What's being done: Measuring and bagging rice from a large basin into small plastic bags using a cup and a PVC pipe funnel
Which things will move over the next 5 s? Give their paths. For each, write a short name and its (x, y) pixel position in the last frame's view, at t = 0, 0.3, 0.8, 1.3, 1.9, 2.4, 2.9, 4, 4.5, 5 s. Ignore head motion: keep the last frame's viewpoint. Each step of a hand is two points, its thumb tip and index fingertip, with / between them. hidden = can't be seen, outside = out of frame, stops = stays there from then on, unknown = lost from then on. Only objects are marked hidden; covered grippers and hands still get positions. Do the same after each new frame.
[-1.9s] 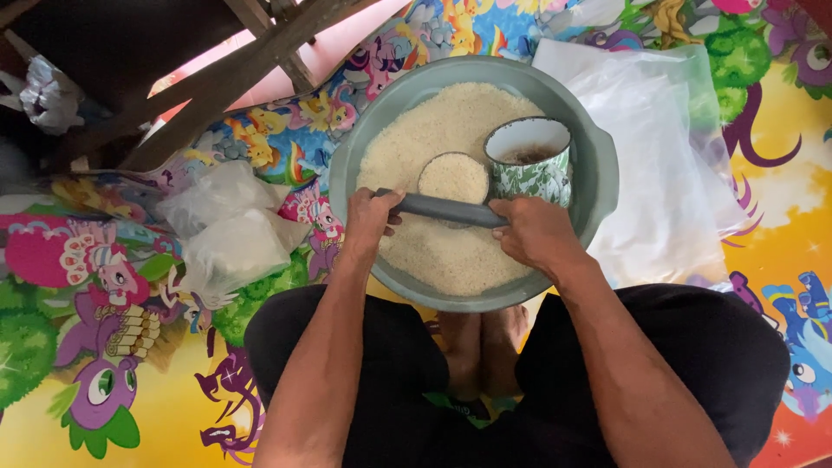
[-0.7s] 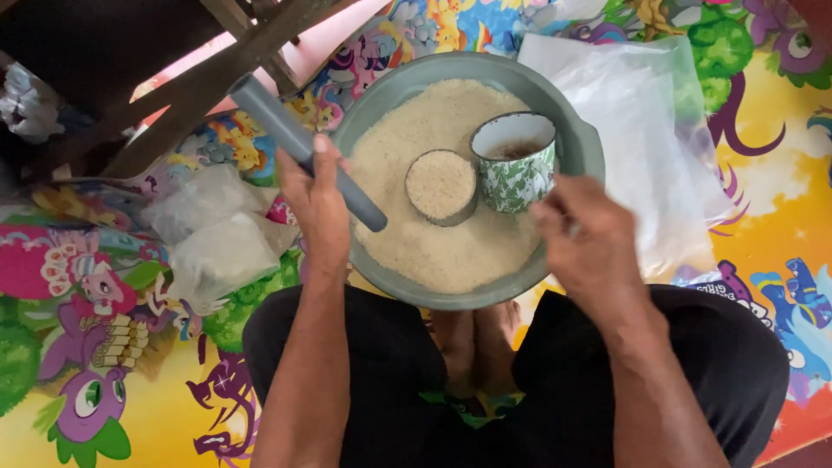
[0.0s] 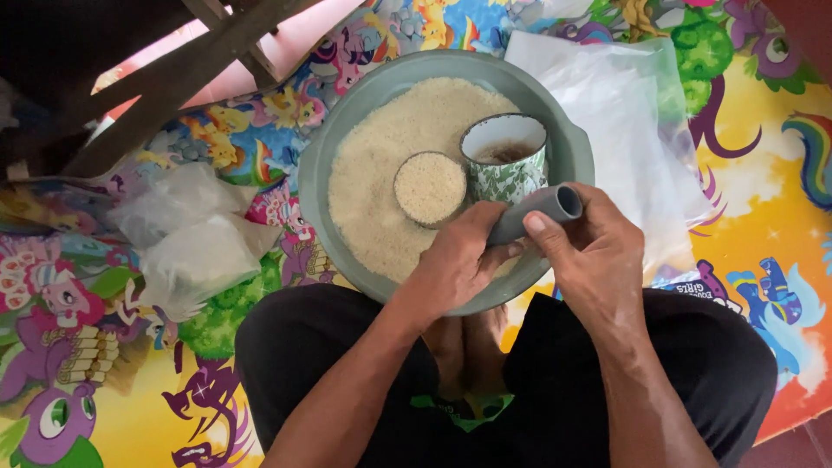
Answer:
gray PVC pipe: (526, 217) (594, 203) (566, 203) (567, 219) stops
translucent plastic bag: (611, 143) (611, 143) (611, 143) (611, 143) (611, 143) (611, 143) (611, 143) hidden (388, 251) (487, 250)
left hand: (523, 250)/(513, 211) (428, 180)/(437, 186) (379, 173)/(367, 157) (389, 184)/(380, 171) (248, 203)/(256, 197) (232, 214)/(247, 209) (243, 223)/(260, 219) (296, 204)/(311, 198) (359, 176)/(371, 156) (327, 206)/(348, 202)
right hand: (528, 217)/(547, 191) (614, 196)/(642, 184) (581, 190)/(609, 179) (685, 175)/(704, 165) (667, 239)/(694, 218) (630, 241)/(650, 228) (603, 193)/(618, 188) unknown

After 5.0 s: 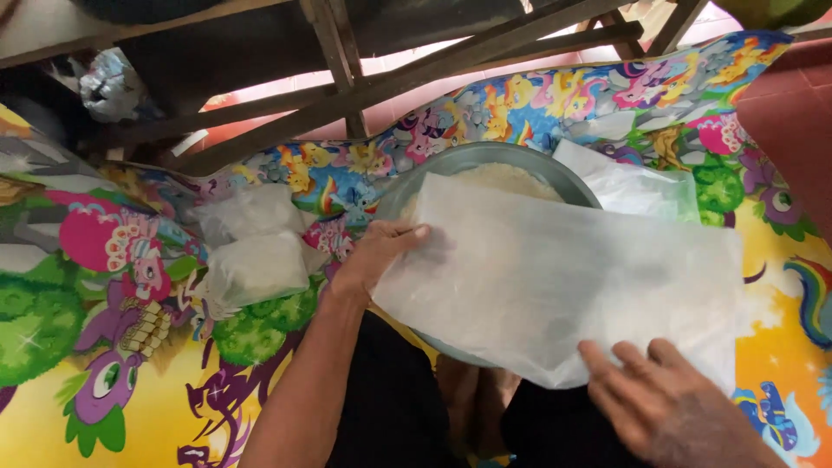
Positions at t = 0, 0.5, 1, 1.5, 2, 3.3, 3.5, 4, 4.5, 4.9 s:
translucent plastic bag: (559, 279) (449, 181) (411, 192) (402, 236) (379, 267) (431, 294) (461, 311) (466, 307) (469, 256) (505, 135)
left hand: (422, 235)/(434, 237) (404, 219)/(388, 221) (435, 277)/(411, 258) (372, 286)/(317, 250) (309, 327)/(313, 311) (363, 280)/(393, 300) (384, 281)/(397, 310) (392, 295)/(414, 295) (438, 328)/(397, 245) (430, 208)/(431, 206)
right hand: (612, 400)/(597, 376) (589, 253)/(585, 221) (414, 250)/(410, 261) (413, 298)/(409, 286) (453, 341)/(445, 307) (481, 342)/(469, 333) (505, 346)/(515, 367) (500, 333)/(512, 277) (527, 275)/(521, 235) (569, 229)/(573, 215)

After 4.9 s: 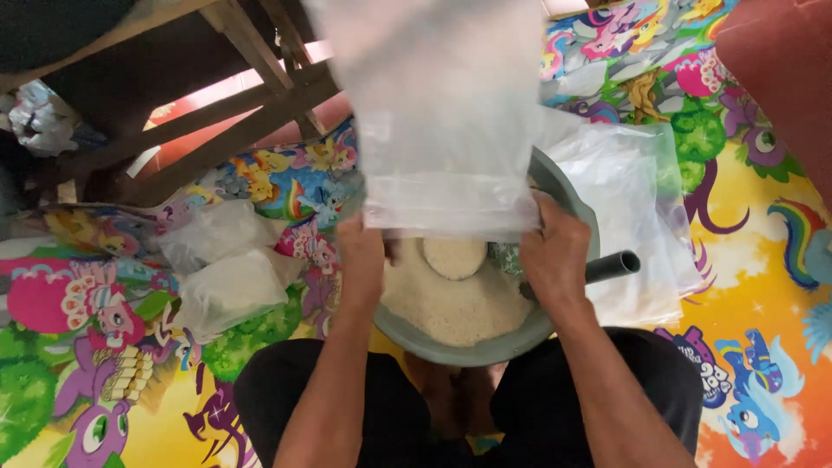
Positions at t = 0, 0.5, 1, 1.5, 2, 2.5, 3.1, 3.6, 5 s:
metal measuring cup: (454, 254) (454, 254) (454, 254) (454, 254) (454, 254) (446, 266) (447, 265) (455, 269) (509, 292)
translucent plastic bag: (442, 124) (466, 158) (470, 142) (475, 155) (492, 170) (465, 185) (462, 195) (455, 180) (458, 250)
left hand: (378, 210)/(381, 206) (408, 219)/(408, 211) (404, 214)/(407, 208) (407, 204)/(412, 193) (411, 212)/(427, 213) (398, 237)/(416, 233) (412, 249)/(414, 248) (417, 259)/(433, 254) (453, 294)/(493, 285)
right hand: (530, 218)/(534, 200) (527, 220)/(530, 200) (521, 211)/(524, 200) (504, 219)/(498, 216) (477, 250)/(476, 231) (484, 253)/(480, 239) (482, 273)/(466, 275) (492, 268)/(480, 260) (499, 229)/(502, 240)

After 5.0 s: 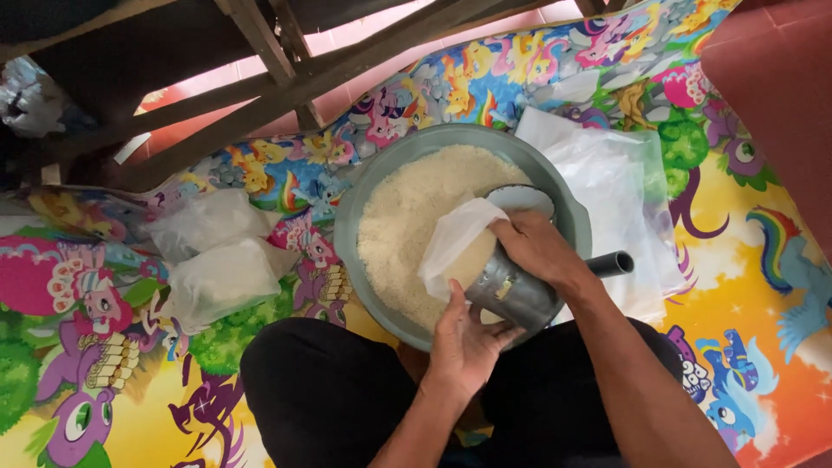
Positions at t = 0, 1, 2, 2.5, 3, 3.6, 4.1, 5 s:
metal measuring cup: (508, 285) (469, 256) (495, 227) (496, 219) (495, 210) (496, 183) (473, 175) (472, 160)
translucent plastic bag: (458, 244) (427, 233) (433, 230) (429, 224) (415, 220) (429, 212) (425, 216) (430, 222)
left hand: (453, 286)/(489, 281) (415, 271)/(432, 266) (437, 262)/(458, 258) (436, 253)/(412, 266) (385, 207)/(385, 204) (400, 172)/(399, 187) (404, 171)/(401, 186) (401, 179)/(403, 190)
right hand: (499, 224)/(500, 237) (434, 266)/(491, 249) (460, 221)/(522, 195) (460, 214)/(519, 184) (442, 204)/(503, 183) (473, 182)/(535, 157) (448, 188)/(507, 145) (455, 186)/(506, 131)

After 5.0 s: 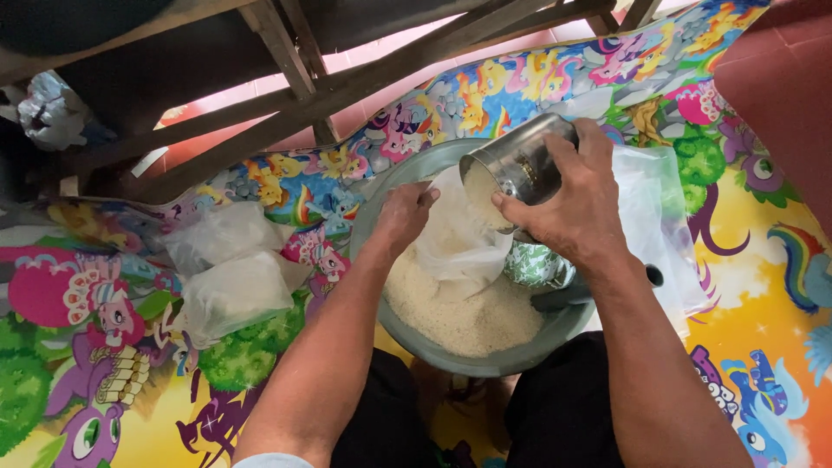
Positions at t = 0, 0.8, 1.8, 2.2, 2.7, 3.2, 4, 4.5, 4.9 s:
metal measuring cup: (519, 169) (516, 151) (518, 142) (521, 144) (516, 143) (511, 143) (521, 137) (511, 139) (513, 138)
right hand: (493, 197)/(547, 140) (503, 199)/(536, 130) (502, 196)/(532, 123) (506, 196)/(536, 122) (501, 200)/(529, 124) (495, 204)/(519, 124) (502, 195)/(531, 119) (495, 200)/(517, 120) (496, 198)/(517, 122)

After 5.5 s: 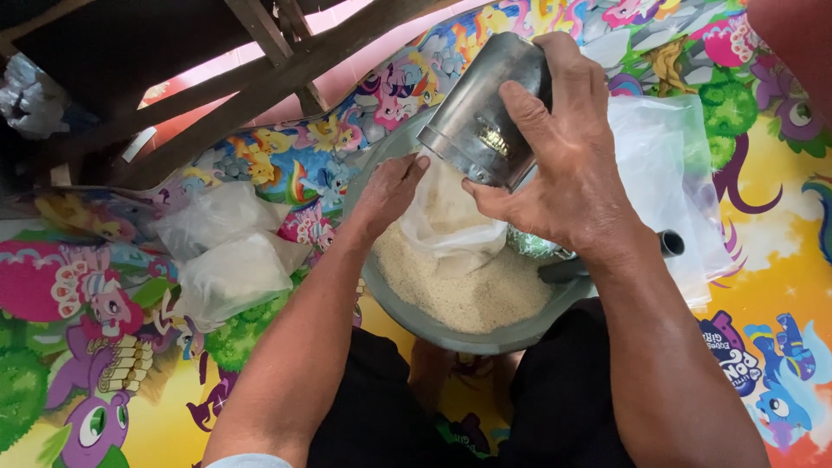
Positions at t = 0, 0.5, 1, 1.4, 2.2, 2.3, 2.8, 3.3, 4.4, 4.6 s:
metal measuring cup: (489, 110) (499, 108) (489, 112) (496, 108) (495, 112) (493, 113) (481, 114) (481, 114) (527, 114) (573, 175)
translucent plastic bag: (451, 217) (452, 211) (450, 216) (450, 213) (450, 215) (450, 216) (448, 221) (448, 222) (450, 208) (449, 198)
right hand: (477, 182)/(492, 92) (482, 176)/(499, 90) (474, 184)/(489, 95) (479, 180)/(496, 93) (482, 184)/(495, 99) (478, 184)/(491, 100) (470, 189)/(481, 106) (470, 187)/(475, 106) (494, 179)/(539, 100) (543, 229)/(604, 157)

